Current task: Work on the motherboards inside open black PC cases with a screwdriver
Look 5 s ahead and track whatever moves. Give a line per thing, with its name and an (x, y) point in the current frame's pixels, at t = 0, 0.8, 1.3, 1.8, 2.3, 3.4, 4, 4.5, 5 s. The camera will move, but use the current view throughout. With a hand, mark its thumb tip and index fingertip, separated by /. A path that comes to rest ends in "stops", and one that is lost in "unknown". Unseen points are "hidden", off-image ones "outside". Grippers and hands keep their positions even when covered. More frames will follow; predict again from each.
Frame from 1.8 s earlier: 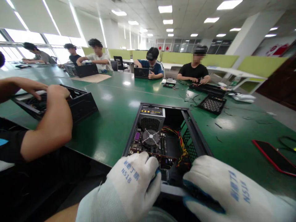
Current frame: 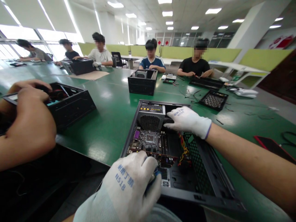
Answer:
black PC case with dark motherboard: (171, 154) (183, 155) (178, 151) (176, 152) (176, 152) (177, 153) stops
round finned CPU cooler: (169, 121) (184, 124) stops
left hand: (156, 173)/(154, 174) (154, 141)/(155, 133) (150, 141)/(152, 136) stops
right hand: (165, 125)/(171, 120) (178, 126)/(178, 123) stops

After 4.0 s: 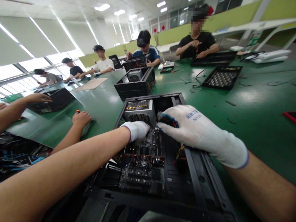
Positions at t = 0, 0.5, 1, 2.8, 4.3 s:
black PC case with dark motherboard: (154, 157) (155, 156) (155, 157) (95, 129) (64, 120)
black PC case with green RAM stick: (135, 84) (135, 84) (135, 84) (135, 84) (138, 103)
left hand: (143, 141)/(148, 133) (144, 141)/(149, 133) (144, 142)/(147, 134) (135, 158)/(136, 159) (125, 152)/(129, 152)
right hand: (160, 125)/(163, 115) (159, 125)/(162, 117) (159, 125)/(162, 116) (105, 117)/(106, 111) (138, 113)/(142, 107)

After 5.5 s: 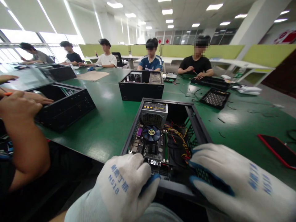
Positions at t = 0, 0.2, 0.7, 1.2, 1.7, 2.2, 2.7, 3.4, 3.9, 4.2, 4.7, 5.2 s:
black PC case with green RAM stick: (166, 148) (168, 152) (169, 155) (169, 152) (172, 152) (172, 150) (173, 150) (169, 151) (168, 151) stops
CPU cooler with blue fan blades: (151, 133) (151, 133) (151, 132) (173, 123) (174, 117) (183, 122) stops
left hand: (154, 175)/(145, 182) (154, 173)/(147, 181) (153, 172)/(145, 179) (153, 172)/(145, 180) (153, 173)/(145, 180) (160, 140)/(159, 135) (151, 141)/(157, 133) (153, 137)/(155, 133) (154, 138)/(156, 134) (154, 138)/(157, 135) (154, 138)/(156, 134) (152, 139)/(154, 133)
right hand: (195, 180)/(192, 168) (167, 148)/(170, 140) (158, 144)/(156, 141) (174, 128)/(176, 128) (168, 119)/(174, 118) (177, 122)/(177, 122) (177, 125)/(177, 122) stops

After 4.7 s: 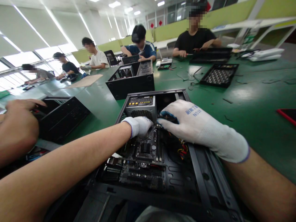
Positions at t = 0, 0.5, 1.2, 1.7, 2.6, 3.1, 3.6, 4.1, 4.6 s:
black PC case with green RAM stick: (156, 150) (156, 150) (157, 151) (158, 151) (139, 139) (129, 133) (56, 118) stops
left hand: (146, 135)/(150, 131) (145, 136)/(148, 130) (146, 137)/(150, 130) (144, 142)/(150, 133) (146, 131)/(140, 134) (42, 116)/(60, 120) (119, 151)/(122, 151) (117, 150)/(121, 150) (117, 149)/(120, 149)

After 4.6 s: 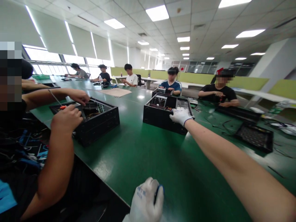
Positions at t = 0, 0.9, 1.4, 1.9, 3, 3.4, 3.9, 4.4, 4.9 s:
large black PC case with blue motherboard: (166, 113) (207, 164) (227, 196) (232, 208) outside outside outside outside outside
black CPU fan on square silver heatsink: hidden (184, 141) (184, 141) (184, 141) (202, 162) (195, 152) (199, 152) stops
left hand: (159, 188)/(159, 187) (193, 189)/(185, 189) (207, 221)/outside outside outside outside outside (214, 182)/(206, 174) (188, 183)/(187, 171)
right hand: (171, 116)/(174, 112) (224, 202)/(233, 203) outside outside (205, 173)/(206, 159) (199, 157)/(199, 148) (210, 157)/(209, 150) (258, 181)/(241, 169) (268, 183)/(245, 170)

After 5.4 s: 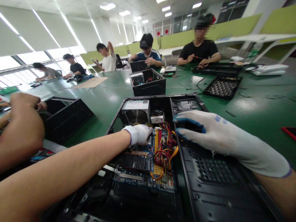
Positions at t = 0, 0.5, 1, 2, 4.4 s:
large black PC case with blue motherboard: (164, 159) (163, 159) (163, 159) (163, 158) (82, 125)
left hand: (148, 144)/(150, 135) (145, 143)/(147, 136) (146, 143)/(147, 137) (147, 145)/(149, 137) (121, 156)/(125, 154)
right hand: (177, 130)/(174, 122) (177, 131)/(173, 122) (178, 133)/(174, 123) (178, 133)/(173, 122) (110, 102)/(121, 99)

